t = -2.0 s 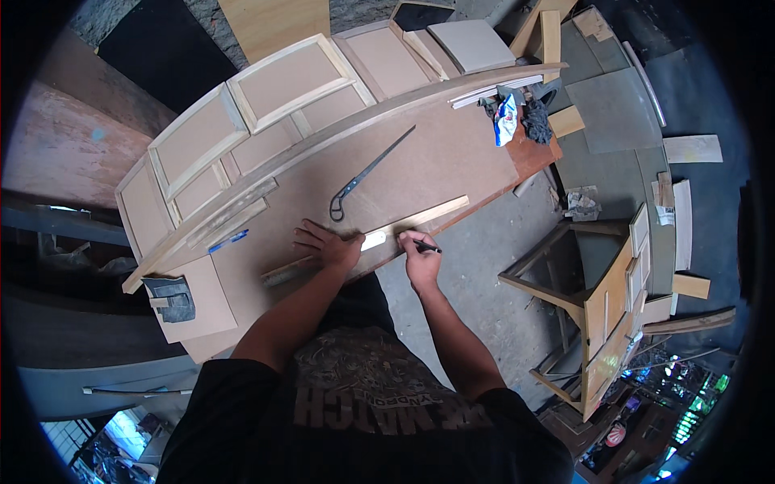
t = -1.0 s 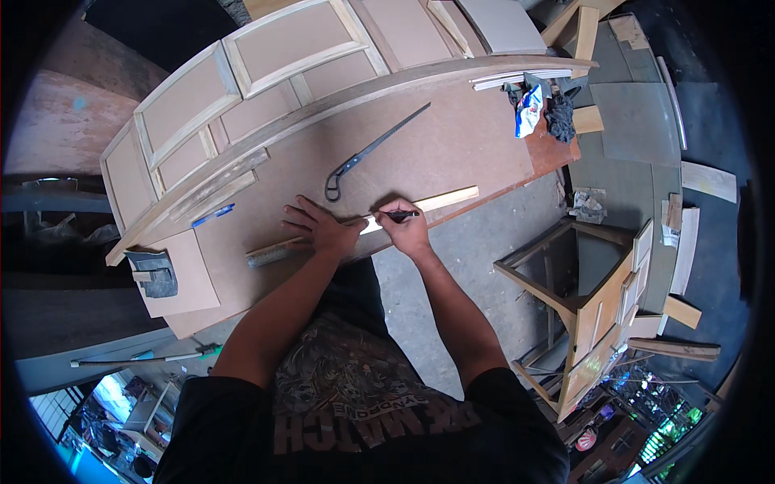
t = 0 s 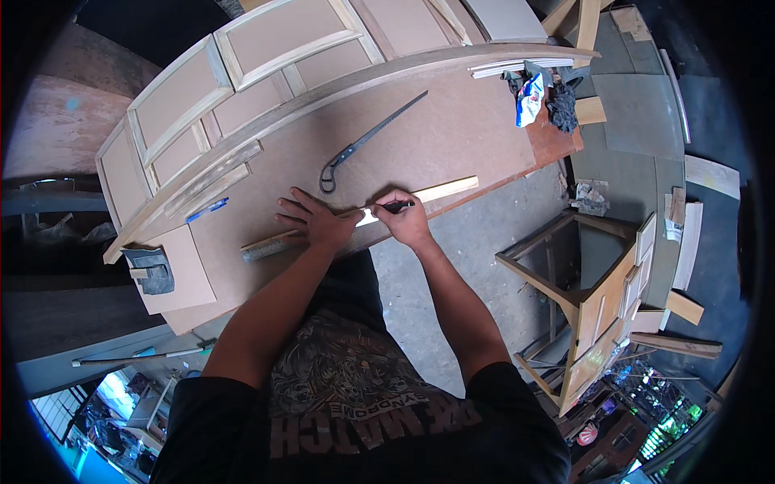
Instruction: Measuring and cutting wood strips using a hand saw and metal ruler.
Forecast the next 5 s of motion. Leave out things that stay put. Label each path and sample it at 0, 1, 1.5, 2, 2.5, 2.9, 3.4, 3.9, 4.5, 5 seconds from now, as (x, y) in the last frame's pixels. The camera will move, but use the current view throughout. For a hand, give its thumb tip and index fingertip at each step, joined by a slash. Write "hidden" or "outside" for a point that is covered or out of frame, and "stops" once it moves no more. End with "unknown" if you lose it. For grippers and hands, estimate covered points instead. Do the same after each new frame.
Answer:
black pen: (394, 206) (391, 206) (391, 206) (392, 206) (392, 207) (392, 207) (392, 207) (393, 207) (406, 207) (422, 236)
right hand: (373, 208)/(376, 207) (373, 208)/(376, 207) (373, 208)/(376, 208) (373, 208)/(376, 207) (373, 208)/(375, 207) (373, 209)/(376, 208) (373, 209)/(377, 209) (373, 209)/(376, 209) (380, 205)/(380, 205) (409, 225)/(406, 217)

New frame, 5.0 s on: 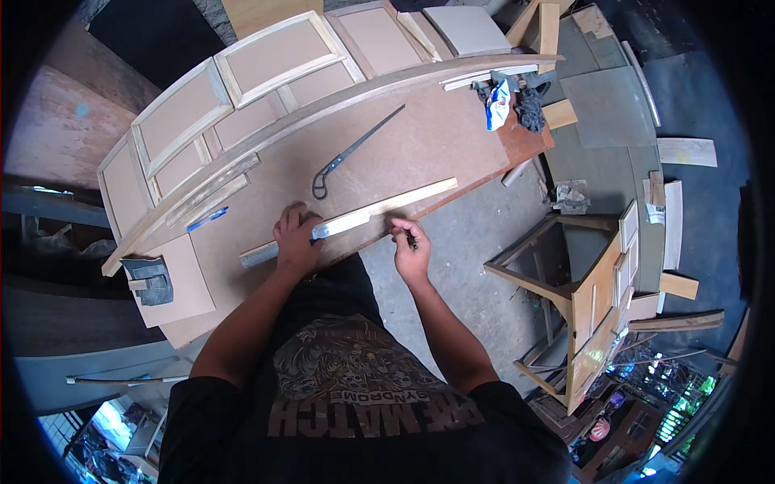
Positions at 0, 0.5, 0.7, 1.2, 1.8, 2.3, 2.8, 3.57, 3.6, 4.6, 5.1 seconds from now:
metal ruler: (305, 237) (314, 232) (337, 231) (359, 246) (359, 245) (358, 245) (357, 246) stops
black pen: (409, 237) (392, 255) (387, 279) (387, 297) (378, 301) (379, 300) (380, 300) (474, 312) (515, 350) (477, 238) (373, 211)
left hand: (321, 243)/(312, 215) (337, 252)/(344, 240) (353, 265)/(366, 255) (351, 242)/(342, 203) (349, 240)/(342, 203) (348, 244)/(339, 203) stops
right hand: (397, 227)/(393, 220) (378, 245)/(381, 238) (374, 267)/(375, 266) (379, 282)/(377, 284) (362, 294)/(377, 269) (363, 296)/(376, 270) (363, 297)/(376, 271) (449, 305)/(447, 287) (490, 341)/(477, 325) (521, 233)/(464, 233) (359, 211)/(362, 207)

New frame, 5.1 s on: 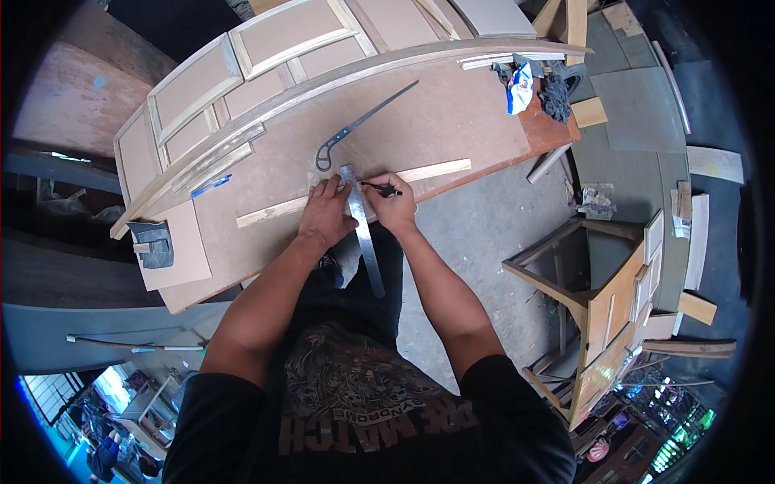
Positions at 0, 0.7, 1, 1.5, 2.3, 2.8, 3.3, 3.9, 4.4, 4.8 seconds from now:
long pale wood strip: (354, 189) (354, 189) (355, 189) (355, 189) (355, 190) (356, 189) (354, 189) (348, 188) (317, 196) (317, 204)
metal ruler: (363, 230) (364, 230) (364, 230) (364, 229) (363, 230) (364, 229) (365, 230) (407, 201) (382, 181) (369, 207)
black pen: (381, 188) (383, 187) (383, 186) (382, 186) (385, 189) (384, 188) (391, 247) (414, 253) (400, 234) (414, 232)
left hand: (353, 225)/(350, 183) (354, 225)/(351, 183) (354, 225)/(350, 183) (353, 225)/(351, 183) (354, 226)/(351, 184) (353, 225)/(351, 183) (355, 224)/(352, 182) (322, 205)/(330, 189) (288, 207)/(298, 194) (287, 212)/(292, 195)
right hand: (367, 187)/(371, 183) (365, 187)/(371, 184) (367, 186)/(370, 183) (367, 186)/(372, 184) (368, 189)/(372, 187) (368, 188)/(372, 185) (373, 238)/(383, 223) (395, 241)/(406, 230) (384, 225)/(397, 209) (403, 228)/(397, 204)

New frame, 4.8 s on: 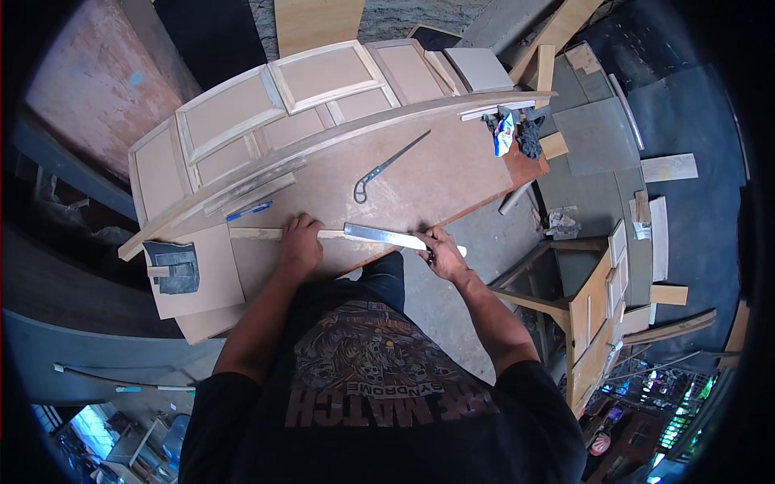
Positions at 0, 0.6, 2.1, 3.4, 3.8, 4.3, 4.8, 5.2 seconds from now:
left hand: (316, 243)/(321, 227) (338, 248)/(340, 234) stops
right hand: (420, 253)/(415, 233) (415, 251)/(412, 231) (447, 244)/(454, 240) (439, 243)/(452, 239) (442, 244)/(452, 240) stops

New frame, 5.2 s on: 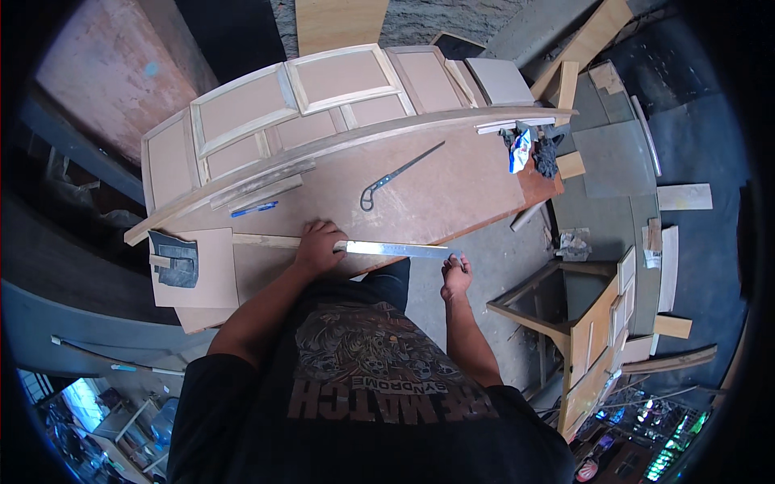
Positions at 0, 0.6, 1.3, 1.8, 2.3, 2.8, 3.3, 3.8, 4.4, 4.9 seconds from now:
long pale wood strip: (340, 246) (342, 239) (345, 240) (343, 241) (345, 242) (341, 242) (337, 243) (339, 242) (352, 232) (352, 230)
metal ruler: (400, 249) (440, 230) (463, 206) (475, 202) (479, 191) (473, 173) (470, 186) stops
black pen: (448, 264) (471, 272) (470, 267) (474, 262) (465, 236) (452, 199) (465, 185) stops
narrow hand saw with pistol grip: (396, 173) (396, 173) (396, 173) (396, 173) (396, 173) (396, 173) (401, 168) (453, 193) (406, 288) (371, 269)
left hand: (342, 255)/(345, 241) (337, 249)/(344, 236) (340, 249)/(343, 235) (339, 251)/(340, 237) (337, 253)/(338, 239) (331, 255)/(332, 241) (324, 256)/(326, 241) (330, 254)/(331, 240) (353, 234)/(334, 200) (352, 234)/(321, 193)
right hand: (452, 254)/(459, 251) (487, 261)/(481, 260) (467, 253)/(463, 251) (475, 243)/(468, 244) (467, 226)/(465, 230) (448, 199)/(467, 191) (352, 210)/(361, 189) (436, 216)/(445, 216) (401, 305)/(407, 290) (373, 313)/(376, 296)

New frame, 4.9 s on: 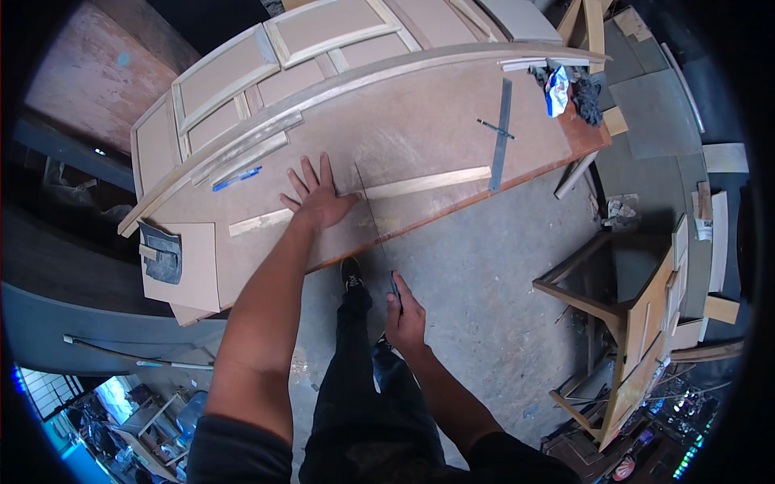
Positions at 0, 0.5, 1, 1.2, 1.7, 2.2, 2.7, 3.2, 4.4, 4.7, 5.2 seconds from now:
narrow hand saw with pistol grip: (380, 240) (381, 249) (380, 250) (377, 250) (379, 253) (378, 249) (377, 244) (371, 231) (377, 250) (379, 252) (377, 258)
right hand: (390, 297)/(394, 276) (388, 303)/(393, 283) (387, 304)/(392, 285) (385, 305)/(389, 286) (389, 305)/(393, 287) (389, 303)/(394, 285) (387, 296)/(391, 279) (379, 284)/(384, 267) (386, 302)/(393, 286) (386, 305)/(390, 288) (389, 312)/(391, 294)

